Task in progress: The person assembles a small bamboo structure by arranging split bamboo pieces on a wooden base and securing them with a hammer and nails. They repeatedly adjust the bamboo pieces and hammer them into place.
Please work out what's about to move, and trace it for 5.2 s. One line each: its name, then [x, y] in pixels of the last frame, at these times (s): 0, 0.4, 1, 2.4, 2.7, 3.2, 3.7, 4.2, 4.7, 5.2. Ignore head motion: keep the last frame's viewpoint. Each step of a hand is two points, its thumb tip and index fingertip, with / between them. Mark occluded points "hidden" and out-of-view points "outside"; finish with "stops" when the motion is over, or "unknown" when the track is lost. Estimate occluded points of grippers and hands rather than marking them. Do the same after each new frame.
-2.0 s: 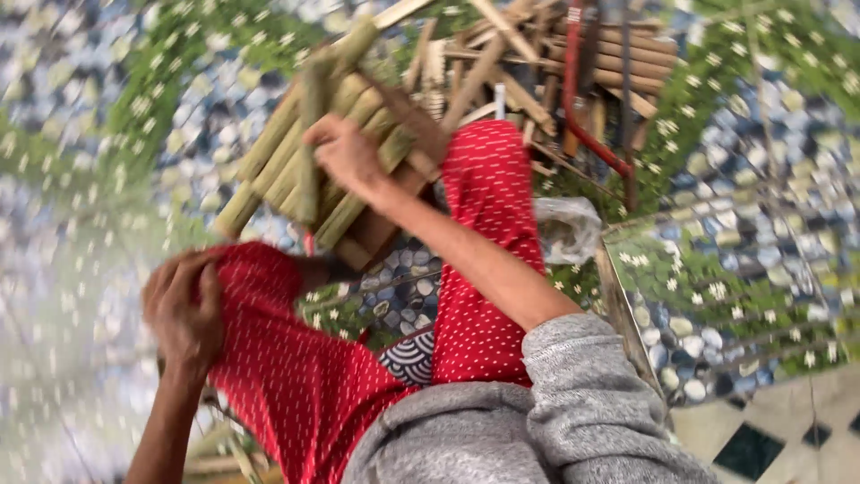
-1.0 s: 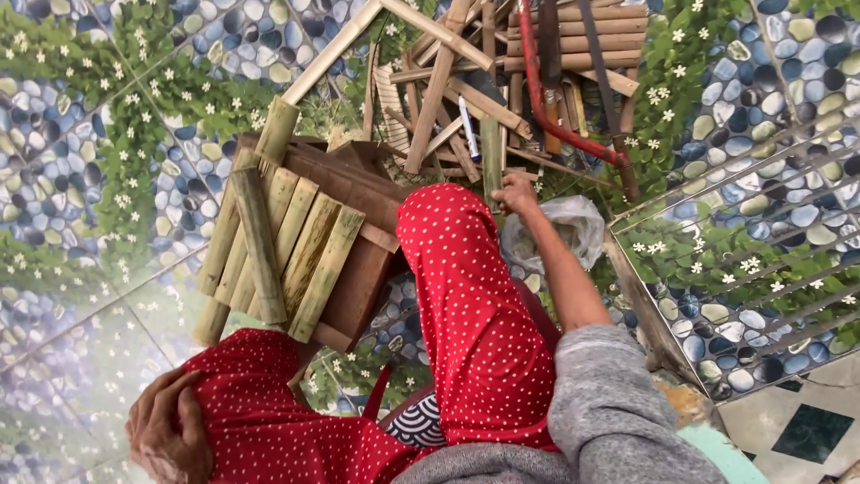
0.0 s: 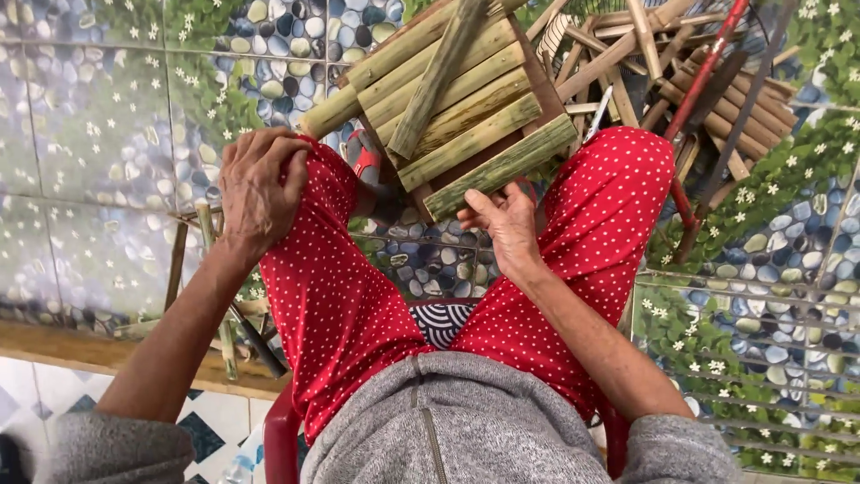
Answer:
green split bamboo piece with pale inner side: [438, 74] [438, 74] [438, 74] [438, 74] [438, 74] [438, 74] [438, 74] [439, 63] [440, 55] [439, 55]
dark-streaked green split bamboo piece: [500, 167] [493, 166] [477, 172] [473, 171] [472, 170] [469, 170] [467, 171] stops
left hand: [303, 154]/[308, 152] [292, 154]/[297, 154] [292, 154]/[293, 143] [287, 152]/[290, 144] [287, 151]/[289, 146] [289, 151]/[290, 147] [330, 45]/[336, 45] [435, 92]/[416, 72] [433, 104]/[411, 65] [430, 106]/[412, 64]
right hand: [472, 196]/[483, 183] [463, 189]/[474, 181] [452, 193]/[468, 200] [449, 195]/[457, 202] [447, 194]/[454, 203] stops

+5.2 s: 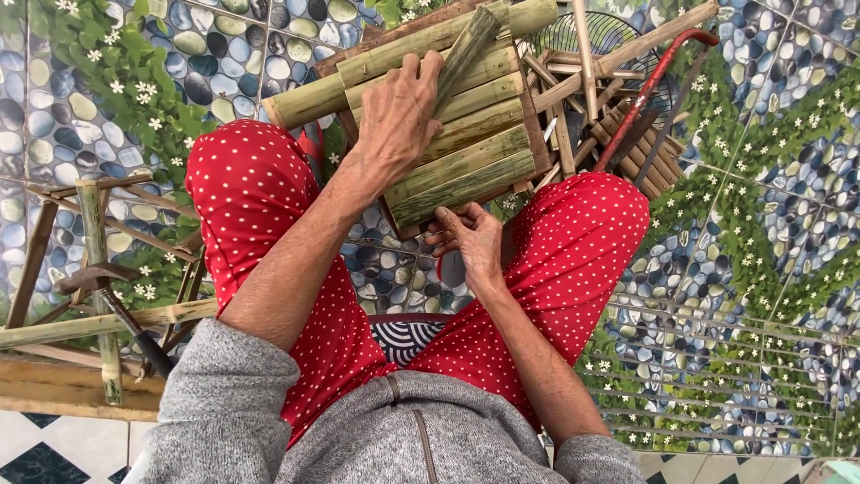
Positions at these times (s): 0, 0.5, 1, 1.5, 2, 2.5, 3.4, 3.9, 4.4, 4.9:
green split bamboo piece with pale inner side: [453, 70] [456, 73] [449, 24] [445, 31] [488, 76] [489, 77] [468, 67] [446, 61] [442, 62] [441, 67]
dark-streaked green split bamboo piece: [464, 188] [470, 185] [503, 146] [477, 81] [518, 85] [517, 98] [526, 131] [465, 190] [460, 187] [459, 186]
left hand: [433, 119]/[431, 76] [441, 109]/[428, 86] [430, 66]/[423, 53] [431, 56]/[420, 35] [460, 96]/[456, 76] [460, 90]/[454, 80] [475, 132]/[472, 62] [439, 112]/[448, 68] [446, 117]/[453, 61] [445, 117]/[450, 65]
right hand: [439, 210]/[445, 220] [443, 210]/[456, 213] [470, 181]/[474, 171] [457, 114]/[468, 106] [495, 91]/[483, 72] [516, 91]/[487, 83] [522, 125]/[526, 118] [469, 188]/[476, 196] [463, 187]/[473, 195] [459, 188]/[466, 204]

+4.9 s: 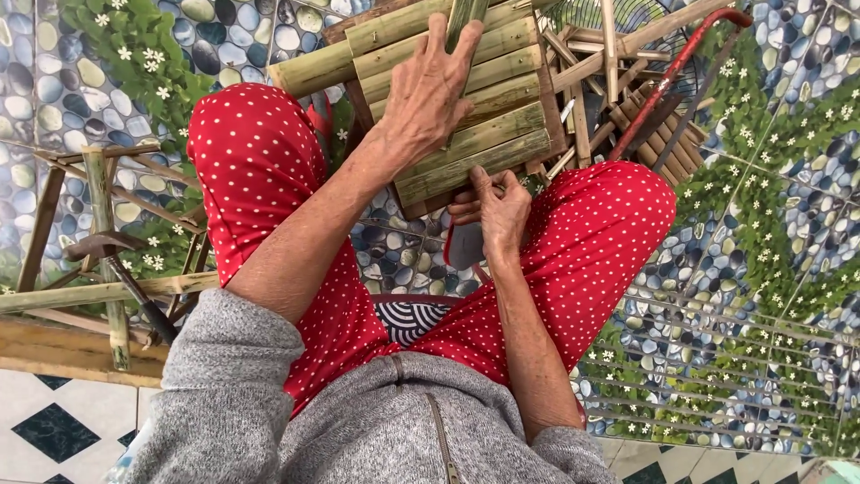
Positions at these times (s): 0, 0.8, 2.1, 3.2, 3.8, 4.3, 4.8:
green split bamboo piece with pale inner side: [461, 38] [473, 36] [474, 19] [485, 51] [612, 73] [568, 61] [568, 61]
left hand: [463, 92]/[471, 35] [462, 87]/[477, 26] [466, 93]/[470, 11] [504, 93]/[491, 29] [472, 144]/[482, 41] stops
right hand: [474, 169]/[481, 185] [473, 168]/[485, 182] [471, 168]/[485, 183] [486, 110]/[507, 81] [612, 92]/[616, 70] [563, 128]/[574, 113] [536, 147]/[552, 133]

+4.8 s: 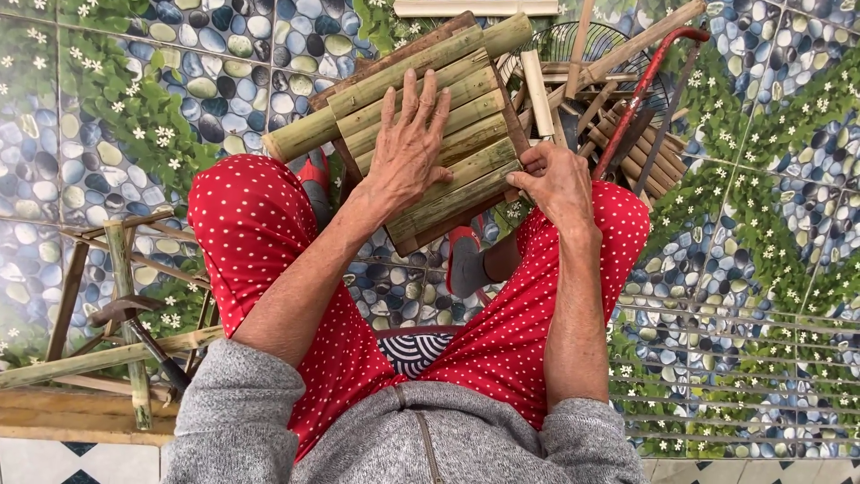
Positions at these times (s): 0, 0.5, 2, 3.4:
right hand: [508, 178]/[522, 163] [503, 178]/[521, 162] [505, 174]/[518, 160] [539, 175]/[539, 165]

